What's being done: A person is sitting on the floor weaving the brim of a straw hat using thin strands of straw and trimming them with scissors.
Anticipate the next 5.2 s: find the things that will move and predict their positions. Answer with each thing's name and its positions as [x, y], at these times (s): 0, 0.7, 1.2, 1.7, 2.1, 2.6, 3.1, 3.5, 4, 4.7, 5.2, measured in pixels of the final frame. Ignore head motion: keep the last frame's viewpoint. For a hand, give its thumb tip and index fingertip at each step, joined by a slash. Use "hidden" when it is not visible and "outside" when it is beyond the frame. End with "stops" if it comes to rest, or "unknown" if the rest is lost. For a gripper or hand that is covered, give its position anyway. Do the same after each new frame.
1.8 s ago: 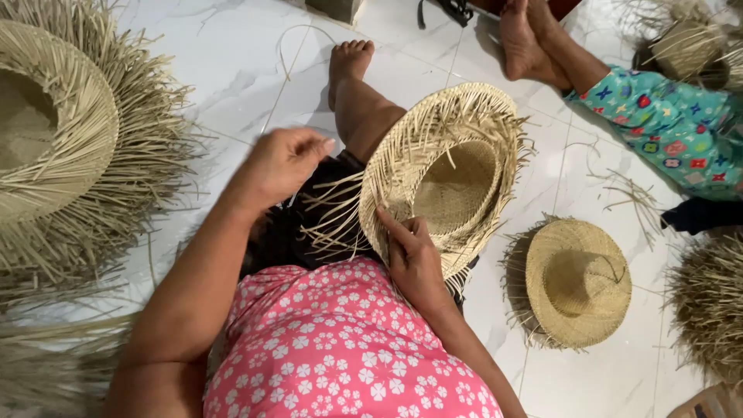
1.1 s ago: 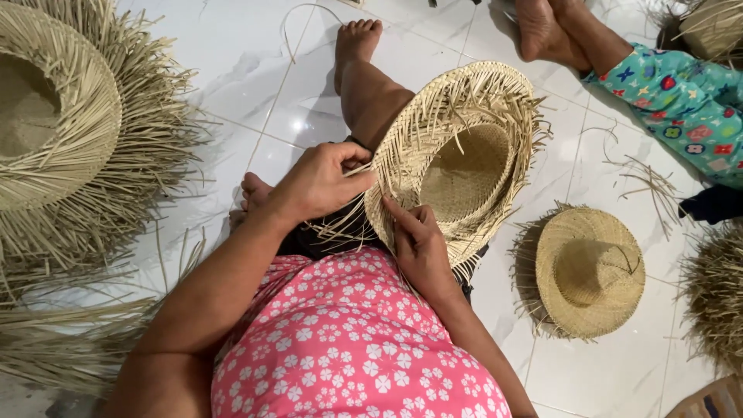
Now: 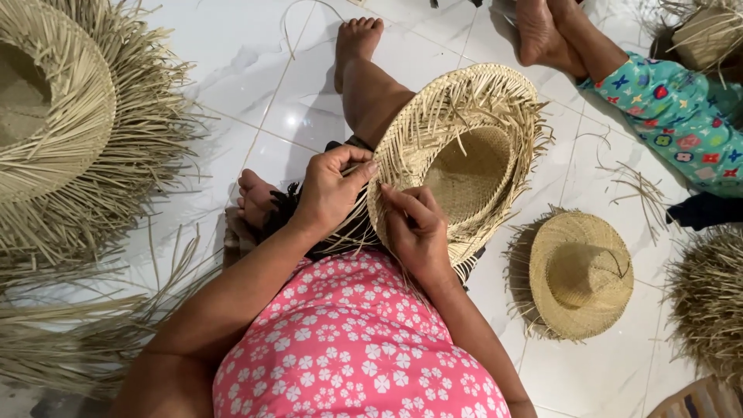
left hand: [375, 166]/[376, 162] [384, 168]/[382, 163] [384, 173]/[383, 168] [370, 173]/[382, 180] [370, 176]/[382, 185] [372, 180]/[381, 186] [350, 217]/[345, 234] [353, 173]/[369, 166] [365, 189]/[369, 189] [366, 171]/[365, 165] [383, 178]/[366, 164]
right hand: [389, 207]/[382, 190] [392, 206]/[385, 186] [392, 206]/[388, 189] [393, 203]/[386, 190] [393, 201]/[389, 190] [393, 201]/[390, 190] [379, 194]/[381, 186] stops

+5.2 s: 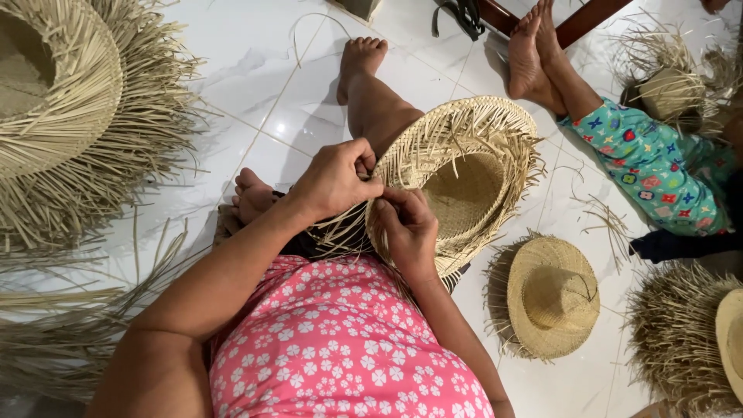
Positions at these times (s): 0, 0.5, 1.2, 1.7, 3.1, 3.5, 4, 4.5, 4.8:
left hand: [384, 186]/[368, 171] [387, 181]/[379, 185] [379, 175]/[378, 175] [371, 173]/[379, 168] [369, 177]/[378, 167] [366, 182]/[377, 170] [366, 183]/[377, 170] [350, 209]/[378, 179] [350, 191]/[369, 179]
right hand: [377, 204]/[379, 192] [378, 205]/[381, 195] [400, 230]/[393, 201] [390, 208]/[386, 197] [390, 214]/[381, 199] [383, 210]/[379, 196] [381, 205]/[382, 194] [377, 201]/[381, 194] [377, 204]/[380, 206]

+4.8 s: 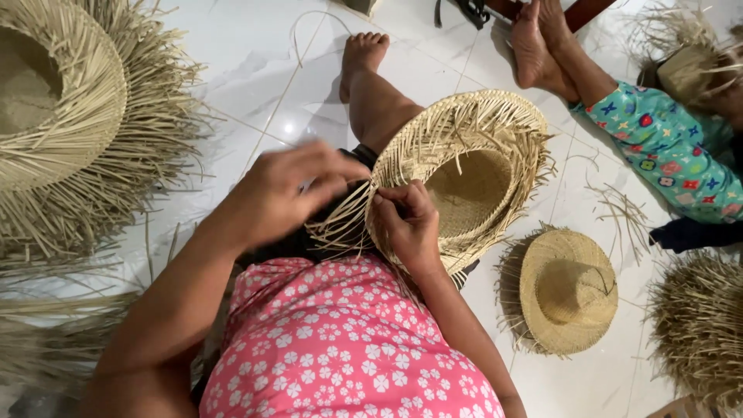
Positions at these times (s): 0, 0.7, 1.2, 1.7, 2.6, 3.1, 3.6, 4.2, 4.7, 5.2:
left hand: [346, 188]/[363, 175] [370, 185]/[372, 184] [358, 181]/[361, 175] [363, 176]/[366, 171] [380, 178]/[372, 193] [377, 169]/[375, 177] [374, 172]/[376, 176] [375, 170]/[379, 182] [380, 174]/[381, 183] [365, 182]/[375, 185]
right hand: [377, 200]/[381, 202] [375, 197]/[379, 190] [378, 196]/[382, 189] [380, 196]/[385, 189] [384, 199]/[385, 187] [394, 221]/[384, 190] [444, 224]/[453, 207] [390, 212]/[384, 197] stops

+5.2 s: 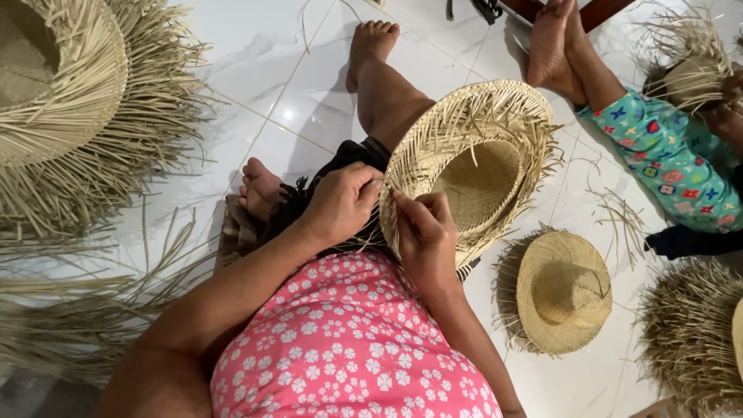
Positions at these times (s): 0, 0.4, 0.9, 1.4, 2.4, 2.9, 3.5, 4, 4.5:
left hand: [377, 182]/[386, 185] [384, 186]/[391, 191] [383, 179]/[388, 189] [384, 181]/[390, 186] [382, 184]/[388, 187] [376, 185]/[379, 198] [369, 181]/[383, 179] [369, 185]/[378, 183] [378, 179]/[384, 179]
right hand: [401, 210]/[393, 197] [401, 208]/[398, 195] [399, 211]/[394, 194] [402, 208]/[395, 196] [397, 213]/[392, 197] [393, 201]/[397, 194] stops

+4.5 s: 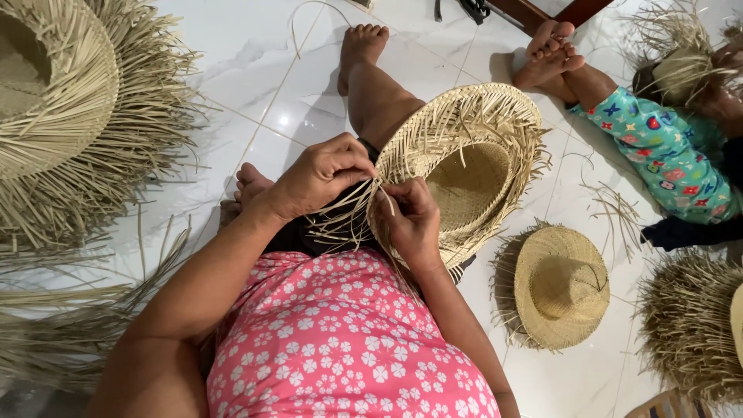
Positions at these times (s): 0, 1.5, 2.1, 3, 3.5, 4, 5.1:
left hand: [368, 176]/[374, 175] [385, 181]/[370, 175] [390, 170]/[377, 179] [364, 143]/[369, 160] [378, 163]/[371, 165] [357, 190]/[372, 167] [374, 183]/[375, 176]
right hand: [380, 195]/[384, 189] [380, 198]/[386, 190] [377, 195]/[380, 186] [397, 237]/[383, 205] [439, 224]/[453, 203] [383, 214]/[376, 197] [387, 212]/[380, 194]

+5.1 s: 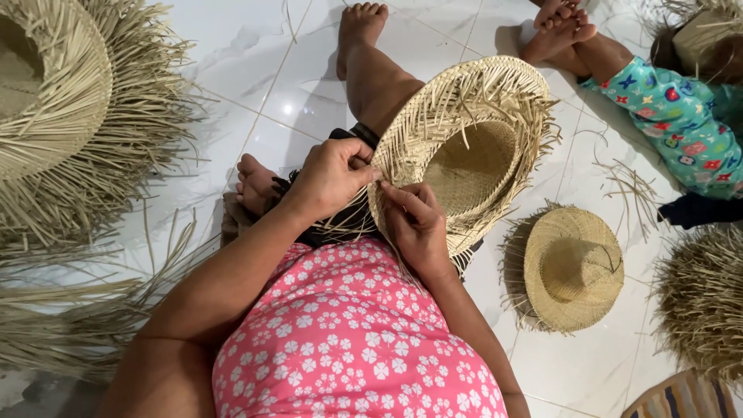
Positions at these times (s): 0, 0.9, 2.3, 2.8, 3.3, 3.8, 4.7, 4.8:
left hand: [375, 176]/[376, 169] [367, 169]/[380, 164] [373, 165]/[380, 168] [369, 161]/[364, 151] [379, 158]/[372, 147] [358, 155]/[357, 126] [372, 162]/[376, 161] [372, 159]/[374, 159]
right hand: [389, 206]/[381, 187] [388, 199]/[381, 183] [380, 180]/[384, 172] [383, 180]/[388, 173] [383, 180]/[387, 172] [383, 186]/[381, 169] [413, 225]/[397, 198] [439, 219]/[443, 198]

